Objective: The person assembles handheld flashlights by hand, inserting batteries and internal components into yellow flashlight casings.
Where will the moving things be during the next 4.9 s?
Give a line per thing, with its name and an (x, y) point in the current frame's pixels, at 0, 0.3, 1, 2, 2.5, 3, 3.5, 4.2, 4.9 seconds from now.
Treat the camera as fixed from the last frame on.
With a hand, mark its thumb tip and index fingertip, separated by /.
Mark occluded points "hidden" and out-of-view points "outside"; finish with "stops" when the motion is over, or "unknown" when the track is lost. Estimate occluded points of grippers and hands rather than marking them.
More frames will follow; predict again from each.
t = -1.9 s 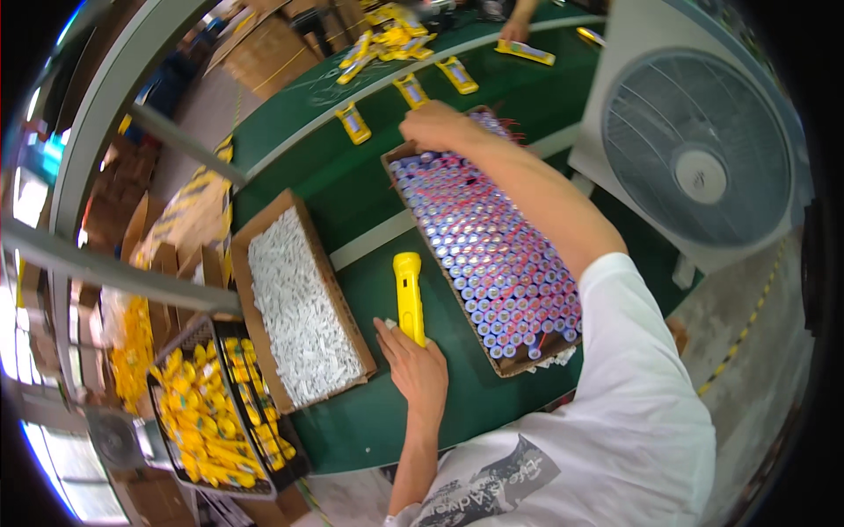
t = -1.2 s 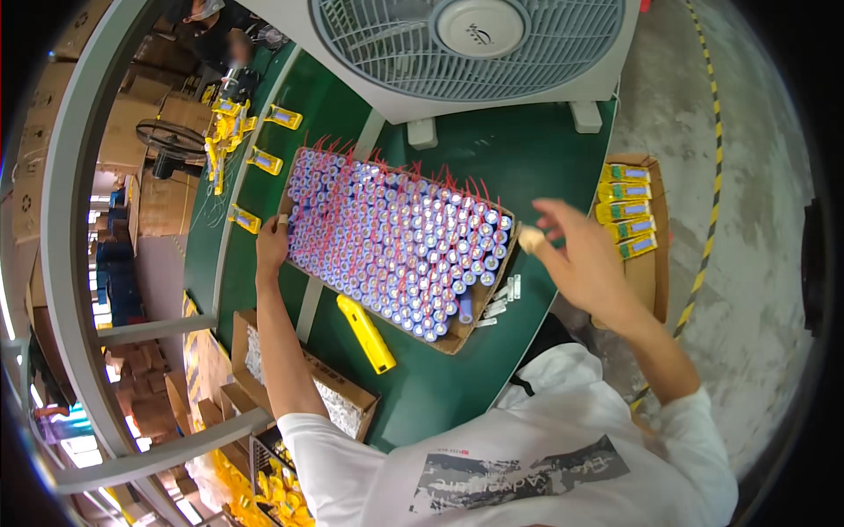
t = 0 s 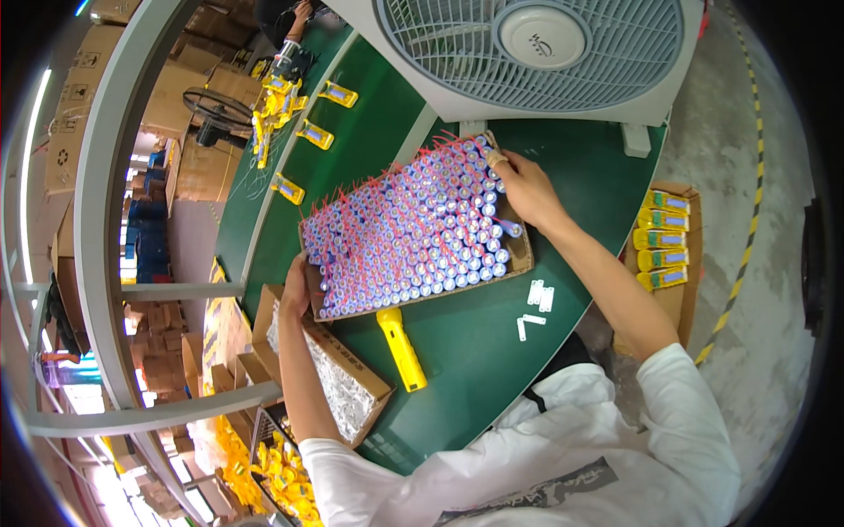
cardboard tray of batteries: (413, 229) (416, 230) (455, 197) stops
yellow flashlight casing: (401, 350) (401, 350) (401, 350) (401, 350) (396, 347) (278, 511) (217, 478) hidden hidden
left hand: (308, 255)/(325, 253) (310, 239)/(335, 236) (327, 178)/(350, 171) (325, 198)/(336, 199) (430, 353)/(399, 331) (292, 508)/(286, 511) (219, 485)/(214, 491) (300, 446)/(284, 438) (277, 461)/(264, 453)
right hand: (491, 157)/(501, 154) (474, 181)/(498, 149) (556, 179)/(582, 133) (626, 180)/(628, 159) (495, 372)/(488, 370) (485, 397)/(475, 396) (476, 408)/(472, 404) (494, 403)/(483, 403) (529, 319)/(521, 302)

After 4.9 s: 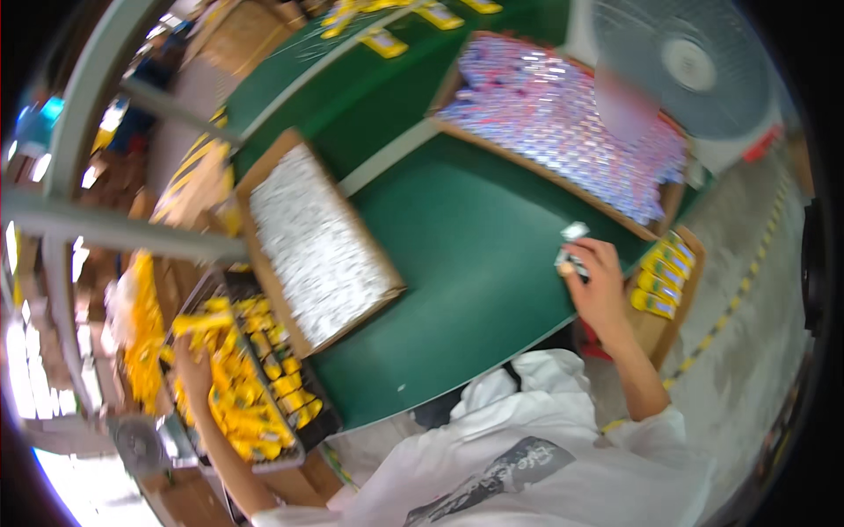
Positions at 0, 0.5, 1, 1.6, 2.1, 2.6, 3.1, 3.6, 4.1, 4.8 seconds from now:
cardboard tray of batteries: (564, 129) (564, 129) (564, 129) (564, 129) (571, 127) (576, 133) (576, 132) (582, 132) (573, 127) (573, 127)
yellow flashlight casing: hidden (372, 344) (476, 331) (472, 328) (446, 323) stops
handful of purple batteries: hidden hidden hidden hidden hidden hidden hidden hidden (644, 182) (567, 145)
left hand: (203, 344)/(191, 330) (373, 388)/(366, 399) (403, 364)/(420, 349) (494, 332)/(485, 310) (508, 312)/(496, 284) (512, 90)/(472, 73) (510, 87)/(469, 71) (524, 122)/(489, 105) (477, 351)/(461, 332) (474, 351)/(463, 337)
right hand: (573, 270)/(574, 249) (564, 245)/(557, 222) (618, 185)/(619, 165) (647, 194)/(650, 161) (659, 228)/(661, 192) (635, 225)/(639, 166) (625, 216)/(627, 156) (638, 208)/(626, 161) (640, 196)/(636, 164) (557, 167)/(562, 138)

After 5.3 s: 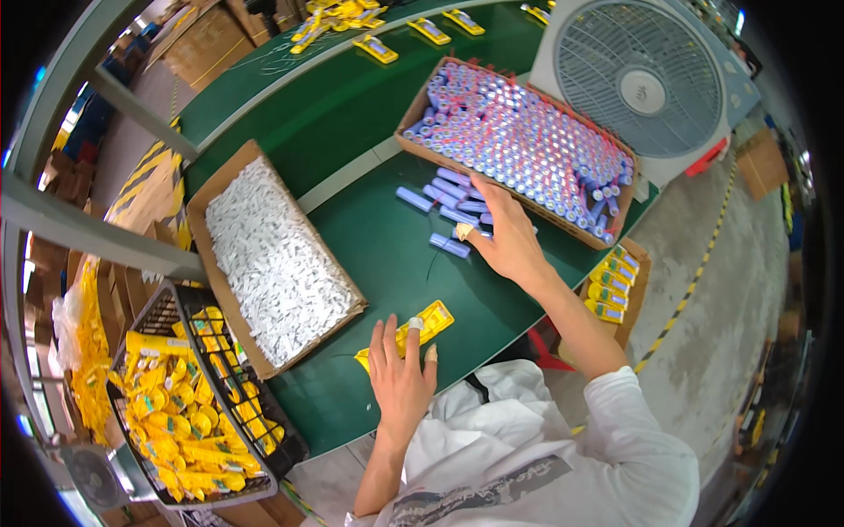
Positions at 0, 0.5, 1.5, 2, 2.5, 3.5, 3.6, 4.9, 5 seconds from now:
handful of white plastic pieces: hidden hidden hidden hidden (301, 278) (477, 252) (474, 251) (492, 257) (492, 257)
left hand: (432, 348)/(416, 326) (479, 279)/(466, 244) (437, 340)/(426, 325) (435, 344)/(425, 335) (427, 344)/(419, 332) (413, 345)/(405, 344) stops
right hand: (468, 229)/(475, 179) (505, 232)/(512, 194) (460, 330)/(445, 302) (448, 315)/(432, 290) (296, 320)/(282, 280) (468, 259)/(476, 239) (470, 262)/(474, 235) (432, 322)/(425, 304) (430, 323)/(423, 306)

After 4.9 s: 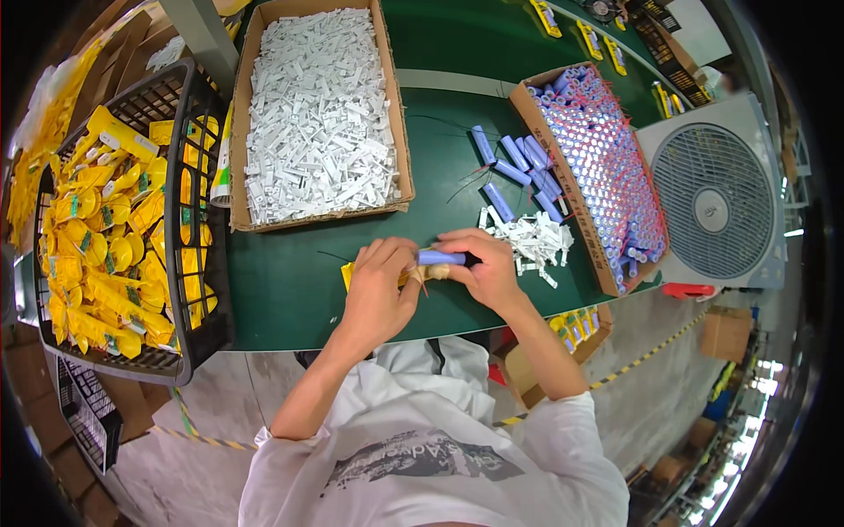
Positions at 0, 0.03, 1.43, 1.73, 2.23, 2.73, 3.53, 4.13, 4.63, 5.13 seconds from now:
purple battery with wires: (442, 258) (442, 257) (419, 274) (416, 274) (426, 268) stops
left hand: (414, 272)/(406, 271) (414, 273)/(405, 272) (395, 284)/(392, 279) (392, 286)/(391, 278) (435, 326)/(437, 316) (434, 354)/(433, 342) (411, 307)/(414, 302) (414, 292)/(406, 256) (411, 293)/(401, 265) (407, 295)/(398, 265)
right hand: (444, 265)/(448, 244) (439, 264)/(443, 244) (436, 285)/(423, 267) (435, 288)/(412, 267) (451, 326)/(449, 294) (449, 362)/(447, 342) (526, 330)/(526, 311) (478, 267)/(471, 254) (468, 258)/(454, 251) (464, 255)/(450, 229)

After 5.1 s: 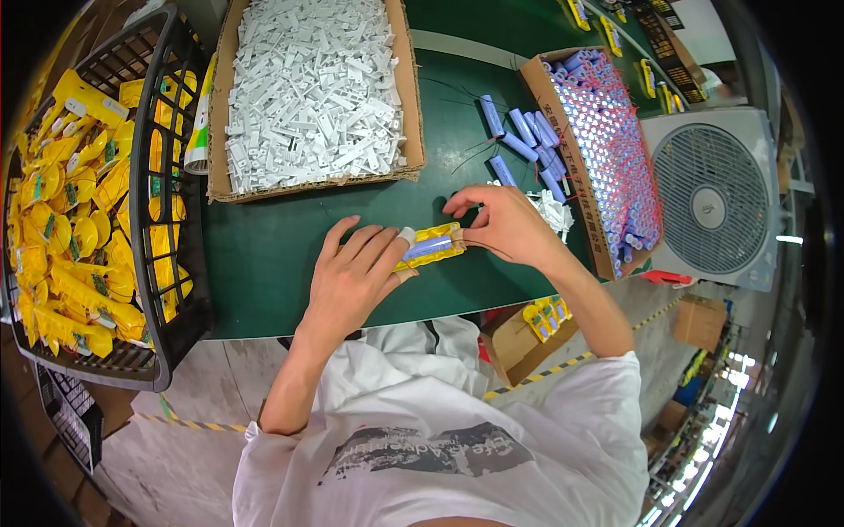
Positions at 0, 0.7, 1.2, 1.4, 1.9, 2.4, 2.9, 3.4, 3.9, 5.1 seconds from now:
yellow flashlight casing: (411, 250) (498, 41) outside outside outside stops
yellow flashlight casing: (91, 100) (91, 100) (91, 100) (91, 100) (73, 110) (59, 118) (414, 276) (414, 265) (387, 263) (397, 264)
purple battery with wires: (427, 245) (521, 60) outside outside outside stops
left hand: (407, 274)/(400, 242) (386, 238)/(374, 215) (284, 376)/(270, 375) (117, 197)/(110, 187) (102, 56)/(88, 47) unknown
right hand: (467, 233)/(454, 206) (516, 98)/(534, 75) outside outside outside (543, 289)/(543, 268) (450, 280)/(441, 233) (447, 285)/(450, 251) (442, 282)/(446, 257) (445, 277)/(449, 257)

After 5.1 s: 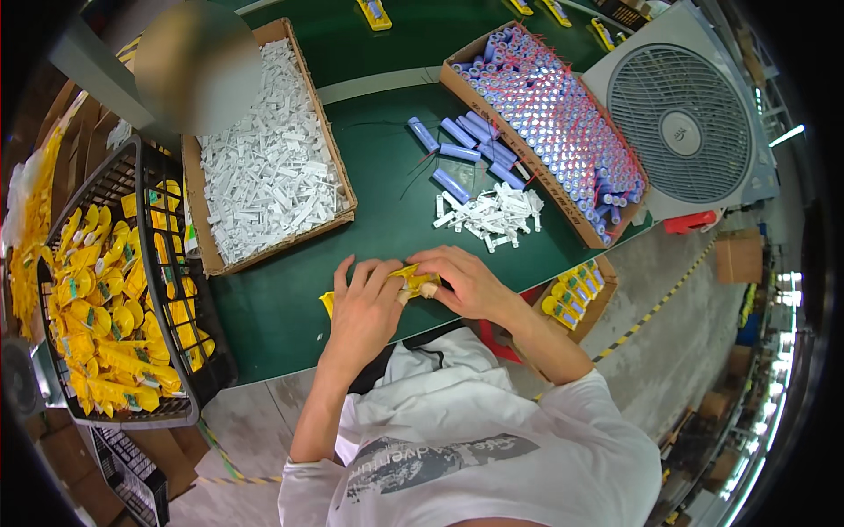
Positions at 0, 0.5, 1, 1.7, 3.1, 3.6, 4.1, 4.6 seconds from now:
yellow flashlight casing: (380, 290) (381, 284) (378, 279) (383, 278) (376, 279) (372, 283) (378, 272) (381, 274)
purple battery with wires: (451, 186) (451, 186) (451, 186) (451, 186) (399, 266) (390, 270) stops
left hand: (400, 295)/(402, 281) (397, 288)/(402, 275) (404, 280)/(404, 274) (378, 289)/(373, 289) (380, 284)/(373, 283) (370, 291)/(368, 286) (370, 288)/(360, 280) (367, 288)/(359, 282)
right hand: (425, 291)/(420, 271) (422, 284)/(420, 269) (429, 278)/(426, 268) (442, 240)/(441, 229) (411, 275)/(398, 262) (408, 276)/(384, 261) (468, 280)/(471, 254) (479, 322)/(470, 310)

